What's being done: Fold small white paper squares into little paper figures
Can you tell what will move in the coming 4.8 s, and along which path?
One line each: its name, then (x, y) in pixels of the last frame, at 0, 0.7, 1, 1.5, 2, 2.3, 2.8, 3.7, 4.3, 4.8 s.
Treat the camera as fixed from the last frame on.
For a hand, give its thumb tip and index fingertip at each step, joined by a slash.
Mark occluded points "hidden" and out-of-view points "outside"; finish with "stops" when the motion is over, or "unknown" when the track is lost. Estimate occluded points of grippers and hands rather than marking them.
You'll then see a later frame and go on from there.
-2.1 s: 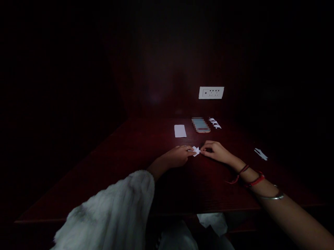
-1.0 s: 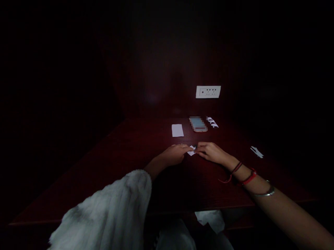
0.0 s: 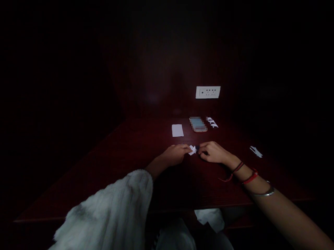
left hand: (183, 154)/(194, 152) (182, 154)/(193, 152) (187, 153)/(192, 154) (188, 156)/(195, 155) (192, 159)/(194, 157) (192, 158)/(194, 156) (193, 156)/(195, 155) (191, 156)/(195, 155) (188, 155)/(195, 155) (187, 155)/(197, 154)

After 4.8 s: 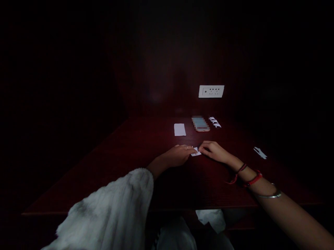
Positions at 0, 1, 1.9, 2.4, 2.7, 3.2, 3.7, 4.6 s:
left hand: (189, 155)/(199, 153) (189, 157)/(201, 153) (188, 155)/(199, 154) (187, 154)/(198, 153) (187, 154)/(198, 154) (192, 156)/(196, 152) (192, 154)/(196, 153) (191, 145)/(193, 138)
right hand: (201, 150)/(199, 152) (201, 150)/(201, 151) (206, 154)/(200, 154) (206, 154)/(197, 153) (207, 153)/(200, 155) (203, 156)/(196, 151) (201, 154)/(197, 153) (198, 147)/(196, 142)

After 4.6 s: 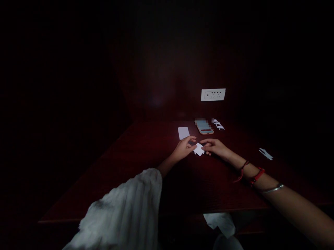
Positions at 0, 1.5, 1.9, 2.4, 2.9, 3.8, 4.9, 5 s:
left hand: (196, 146)/(197, 139) (192, 151)/(196, 150) (195, 153)/(197, 150) (194, 151)/(197, 149) (192, 148)/(195, 150) (191, 151)/(194, 152) unknown
right hand: (202, 148)/(200, 143) (203, 151)/(198, 149) (201, 151)/(197, 150) (202, 149)/(197, 148) (201, 152)/(197, 149) (196, 151)/(195, 153) (199, 150)/(197, 150) (199, 149)/(197, 149)

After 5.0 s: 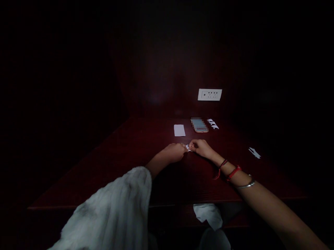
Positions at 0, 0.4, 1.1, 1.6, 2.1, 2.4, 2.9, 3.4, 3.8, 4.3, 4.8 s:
right hand: (192, 148)/(190, 148) (196, 150)/(190, 151) (201, 150)/(192, 152) (198, 151)/(191, 152) (197, 150)/(188, 150) (199, 150)/(189, 148) (197, 150)/(187, 150) stops

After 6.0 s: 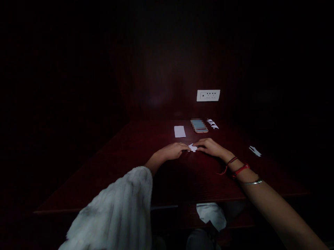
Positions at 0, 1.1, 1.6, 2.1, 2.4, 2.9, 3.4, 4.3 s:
right hand: (198, 150)/(192, 146) (195, 149)/(194, 149) (194, 149)/(192, 148) (195, 150)/(192, 151) (195, 153)/(190, 151) (196, 153)/(192, 153) (195, 155)/(189, 153) unknown

